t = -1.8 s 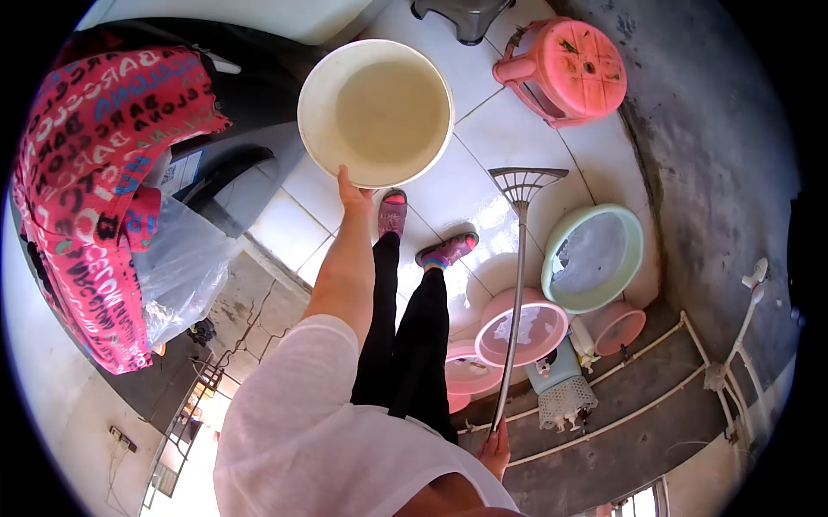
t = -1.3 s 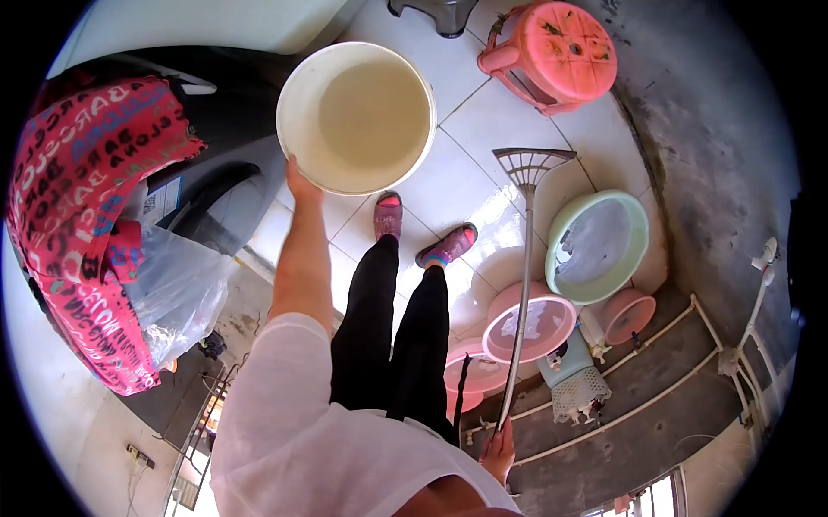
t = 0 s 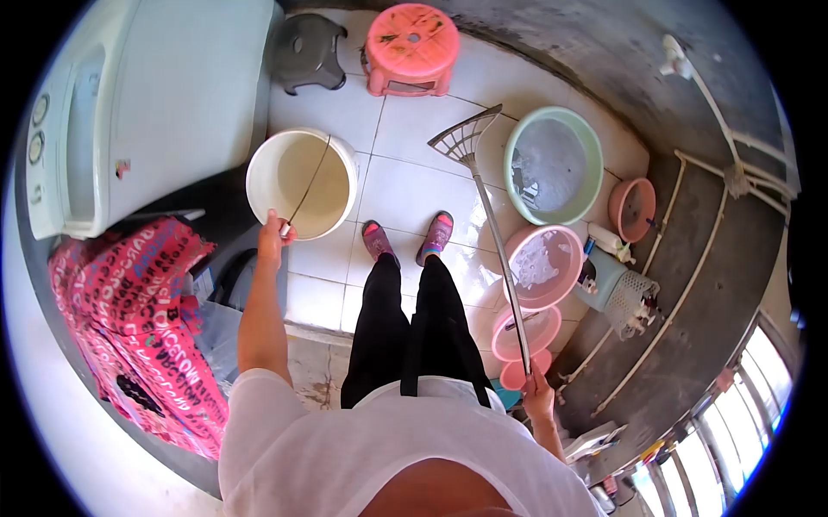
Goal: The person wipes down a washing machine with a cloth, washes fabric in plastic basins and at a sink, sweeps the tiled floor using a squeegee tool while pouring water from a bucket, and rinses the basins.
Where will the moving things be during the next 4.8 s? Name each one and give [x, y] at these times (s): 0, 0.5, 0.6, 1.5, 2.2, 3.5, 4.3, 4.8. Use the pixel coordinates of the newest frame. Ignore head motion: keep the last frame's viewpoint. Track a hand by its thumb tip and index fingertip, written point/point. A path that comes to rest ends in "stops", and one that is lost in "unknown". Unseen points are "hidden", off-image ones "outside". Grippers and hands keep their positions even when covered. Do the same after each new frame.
white plastic bucket: [303, 185] [320, 183] [335, 181] [473, 147] [474, 140] stops
long-handled floor squeegee: [498, 239] [547, 252] [553, 256] [586, 241] [320, 227] [334, 265] [301, 262] [397, 346]
red toothbrush: hidden hidden hidden [275, 152] [275, 152] [275, 152] [275, 152] [357, 250]
left hand: [272, 211]/[291, 228] [336, 200]/[331, 201] [357, 189]/[351, 190] [515, 173]/[500, 159] [307, 378]/[309, 372] [330, 425]/[332, 418] [343, 442]/[343, 435] [327, 437]/[328, 430]
right hand: [530, 378]/[534, 362] [527, 394]/[533, 380] [526, 394]/[531, 381] [552, 407]/[559, 389] [383, 287]/[376, 270] [401, 317]/[390, 297] [350, 297]/[341, 276] [446, 398]/[440, 380]

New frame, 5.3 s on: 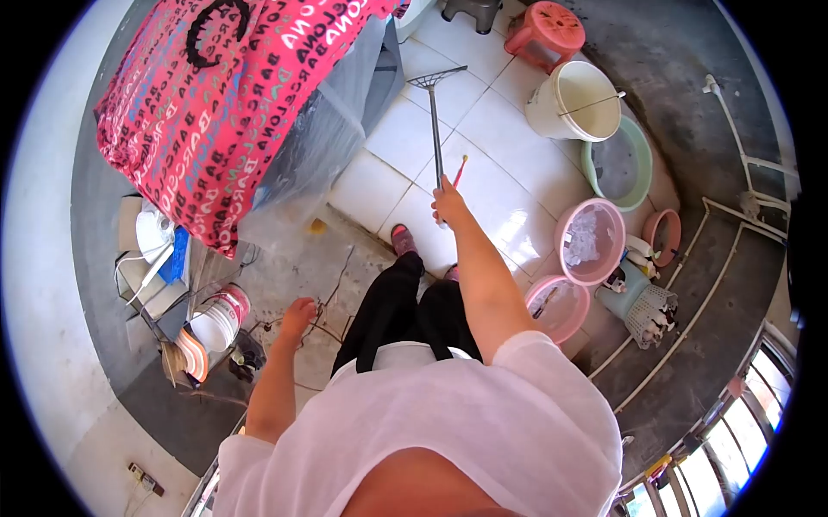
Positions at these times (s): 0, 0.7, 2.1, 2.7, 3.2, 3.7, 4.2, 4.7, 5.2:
long-handled floor squeegee: [436, 140] [516, 289] [378, 294] [480, 362] [472, 324] [475, 292] [536, 264] [521, 177] [545, 209]
left hand: [311, 301]/[312, 298] [377, 354]/[376, 346] [337, 436]/[337, 430] [350, 420]/[351, 413] [347, 423]/[347, 416] [358, 402]/[359, 394] [406, 342]/[406, 333] [414, 317]/[414, 307] [373, 230]/[375, 221]
right hand: [436, 198]/[443, 181] [541, 363]/[543, 345] [416, 334]/[412, 318] [503, 417]/[505, 404] [502, 377]/[502, 363] [499, 352]/[498, 336] [565, 336]/[563, 321] [545, 251]/[542, 231] [561, 296]/[560, 279]

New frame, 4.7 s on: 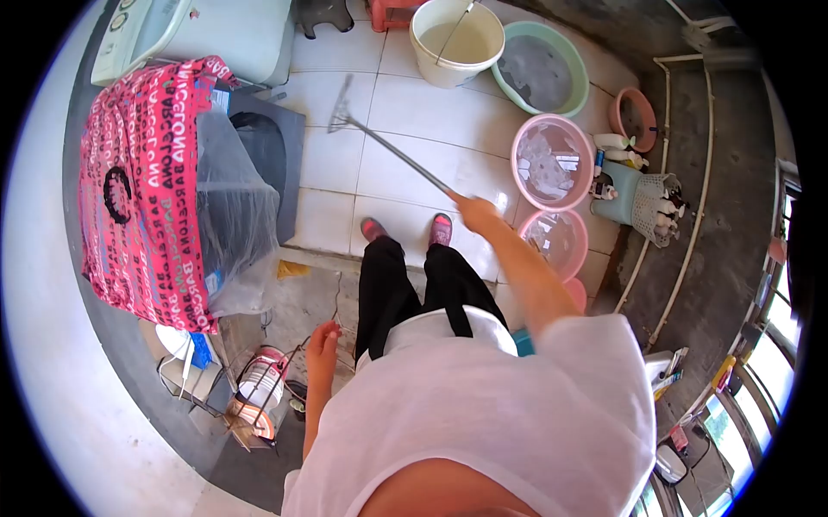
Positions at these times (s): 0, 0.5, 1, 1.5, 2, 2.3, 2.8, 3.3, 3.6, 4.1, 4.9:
long-handled floor squeegee: [399, 155] [450, 167] [390, 137] [488, 187] [472, 223] [411, 248] [420, 240] [446, 185] [437, 243] [459, 125] [450, 113]
left hand: [333, 333]/[333, 324] [269, 281]/[271, 272] [249, 248]/[254, 239] [292, 168]/[299, 161] [408, 73]/[417, 75] [444, 38]/[451, 43] [446, 67]/[454, 72] [464, 7]/[470, 14] outside outside/[478, 6] outside
right hand: [462, 211]/[451, 193] [504, 246]/[498, 229] [441, 214]/[436, 195] [516, 275]/[515, 255] [426, 315]/[443, 311] [306, 291]/[318, 295] [382, 203]/[383, 213] [406, 170]/[408, 185] [404, 220]/[408, 243] [401, 98]/[416, 128] [407, 90]/[415, 125]

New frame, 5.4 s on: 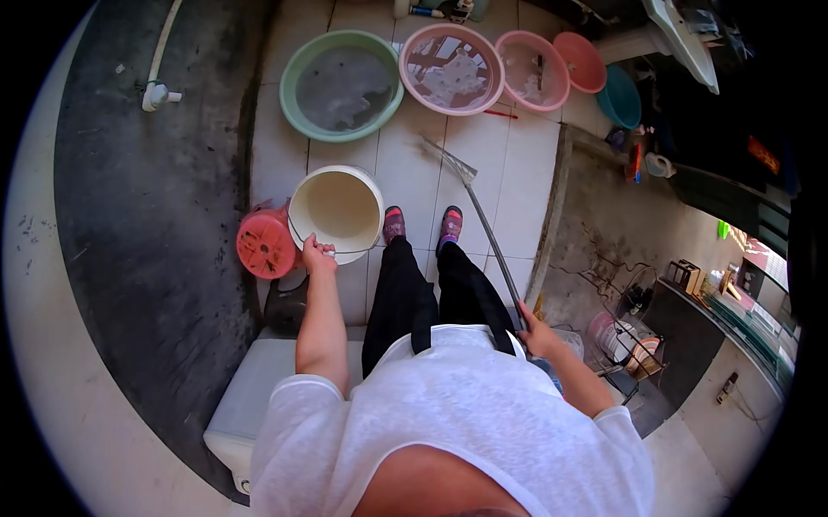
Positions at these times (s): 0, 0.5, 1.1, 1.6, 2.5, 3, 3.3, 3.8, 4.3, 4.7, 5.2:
white plastic bucket: [336, 213] [333, 237] stops
long-handled floor squeegee: [489, 237] [505, 253] [501, 166] [444, 172] [340, 200] [312, 212] [306, 196] [297, 206] [265, 240] [264, 243] [279, 243]
left hand: [312, 233]/[313, 243] [313, 251]/[315, 256] [386, 267]/[377, 266] [392, 298]/[386, 296] [330, 320]/[334, 316] [346, 260]/[361, 262] [350, 244]/[359, 243] [322, 266]/[329, 275] [272, 312]/[273, 322] [267, 323]/[266, 333] [280, 324]/[283, 334]
right hand: [521, 329]/[523, 296] [560, 332]/[555, 310] [565, 225]/[556, 208] [528, 205]/[508, 190] [414, 250]/[403, 228] [358, 271]/[354, 257] [364, 245]/[356, 237] [461, 112]/[453, 107] [408, 96]/[409, 95] [413, 90]/[416, 89] [404, 77]/[406, 76]

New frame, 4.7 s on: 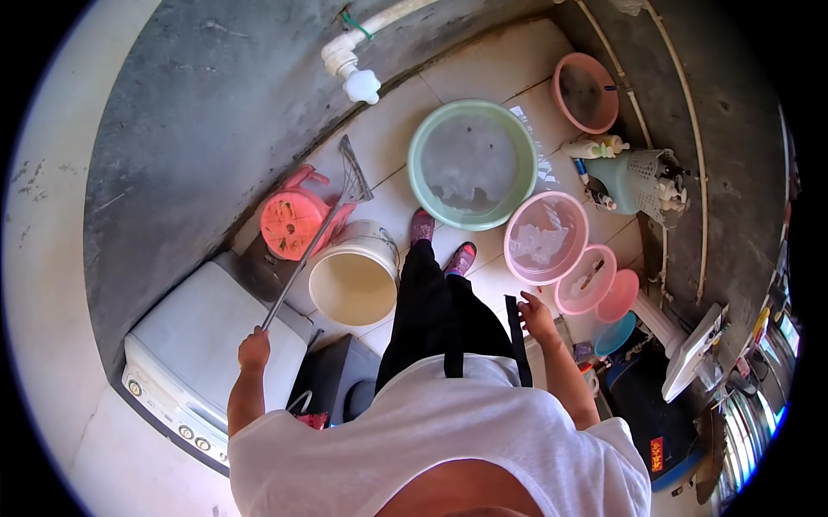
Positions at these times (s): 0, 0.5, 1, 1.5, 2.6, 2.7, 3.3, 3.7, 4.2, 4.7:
long-handled floor squeegee: [307, 256] [318, 265] [312, 260] [334, 220] [343, 185] [344, 179] [341, 144] [367, 116] [495, 81] [442, 102]
left hand: [266, 333]/[258, 336] [277, 340]/[271, 345] [273, 334]/[267, 338] [286, 299]/[281, 302] [282, 250]/[273, 257] [277, 242]/[268, 248] [258, 203]/[245, 211] [287, 159]/[271, 165] [447, 109]/[429, 120] [386, 122]/[364, 128]
right hand: [521, 305]/[522, 295] [528, 297]/[528, 285] [522, 291]/[523, 281] [522, 288]/[523, 278] [520, 298]/[520, 291] [517, 299]/[518, 291] [513, 304]/[513, 297] [506, 304]/[507, 296] [514, 318]/[516, 310] [502, 321]/[502, 314]

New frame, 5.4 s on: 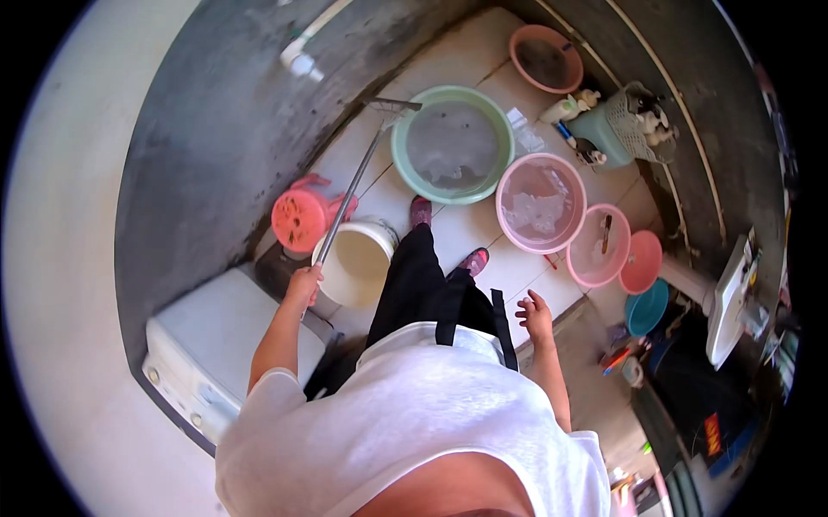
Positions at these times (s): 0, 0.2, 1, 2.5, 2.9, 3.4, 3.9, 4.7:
long-handled floor squeegee: [352, 190] [332, 225] [336, 228] [620, 228] [637, 219] [704, 217] [691, 226] [691, 226]
left hand: [318, 262]/[320, 278] [319, 299]/[322, 314] [310, 295]/[309, 303] [623, 290]/[620, 290] [675, 260]/[674, 265] [742, 276]/[737, 257] [717, 284]/[711, 268] [618, 285]/[610, 281]
right hand: [526, 300]/[528, 291] [551, 324]/[552, 314] [504, 352]/[509, 340] [562, 411]/[563, 404] [541, 402]/[541, 400] [623, 405]/[621, 401] [626, 395]/[624, 391] [643, 307]/[639, 299]

